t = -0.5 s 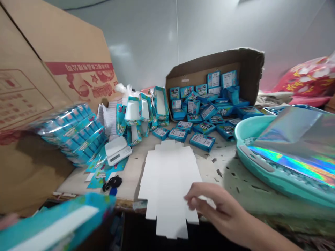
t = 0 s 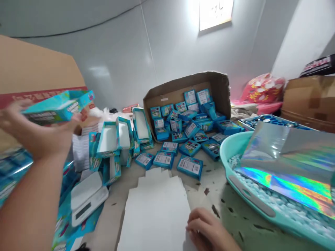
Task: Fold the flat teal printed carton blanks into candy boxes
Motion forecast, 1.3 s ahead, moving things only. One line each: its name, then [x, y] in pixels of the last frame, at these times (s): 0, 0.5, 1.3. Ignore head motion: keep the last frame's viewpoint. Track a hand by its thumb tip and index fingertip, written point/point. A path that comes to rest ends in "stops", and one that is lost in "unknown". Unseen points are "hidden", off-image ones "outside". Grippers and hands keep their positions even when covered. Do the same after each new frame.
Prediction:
teal printed candy carton: [156, 215] [156, 215] [157, 229]
right hand: [191, 231]/[186, 237] [190, 235]/[184, 235] [188, 242]/[182, 222]

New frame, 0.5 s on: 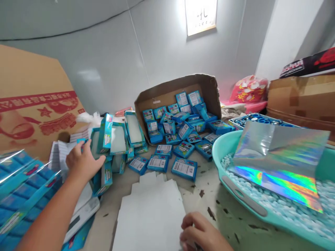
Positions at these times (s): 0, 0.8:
teal printed candy carton: [151, 216] [153, 239]
left hand: [103, 153]/[90, 140] outside
right hand: [187, 242]/[181, 243] [185, 250]/[178, 229]

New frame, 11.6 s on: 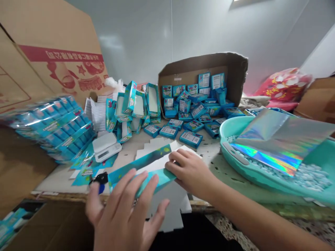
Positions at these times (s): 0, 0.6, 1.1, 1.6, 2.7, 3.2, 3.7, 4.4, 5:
teal printed candy carton: [147, 173] [162, 178] [163, 179] [181, 161] [173, 157] [161, 183] [160, 185] [153, 175] [152, 173]
left hand: [155, 196]/[152, 184] [155, 193]/[150, 195] [160, 194]/[148, 198] [146, 171]/[157, 175] [166, 183]/[154, 157] [164, 187]/[156, 178] [142, 176]/[117, 176] [157, 185]/[135, 170] [157, 188]/[145, 170]
right hand: [173, 171]/[169, 168] [166, 191]/[169, 188] [166, 193]/[170, 192] [191, 188]/[194, 136] unknown

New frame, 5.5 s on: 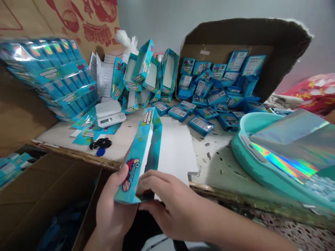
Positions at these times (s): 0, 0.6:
left hand: [123, 161]/[133, 158] [125, 161]/[129, 147]
right hand: [143, 200]/[134, 199] [148, 196]/[139, 197]

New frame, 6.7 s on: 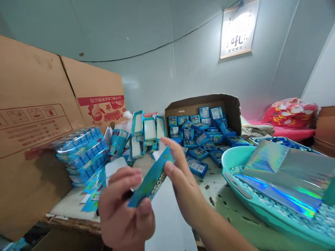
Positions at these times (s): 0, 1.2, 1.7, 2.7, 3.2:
teal printed candy carton: [153, 178] [162, 199] [162, 206] [163, 201] [165, 200]
left hand: [147, 190]/[139, 210] [165, 240]/[159, 233] [156, 241]/[148, 214] [165, 236]/[166, 222] [163, 233]/[160, 222]
right hand: [169, 163]/[162, 145] [166, 237]/[166, 225] [162, 226]/[161, 214] [181, 223]/[176, 203] [179, 239]/[167, 226]

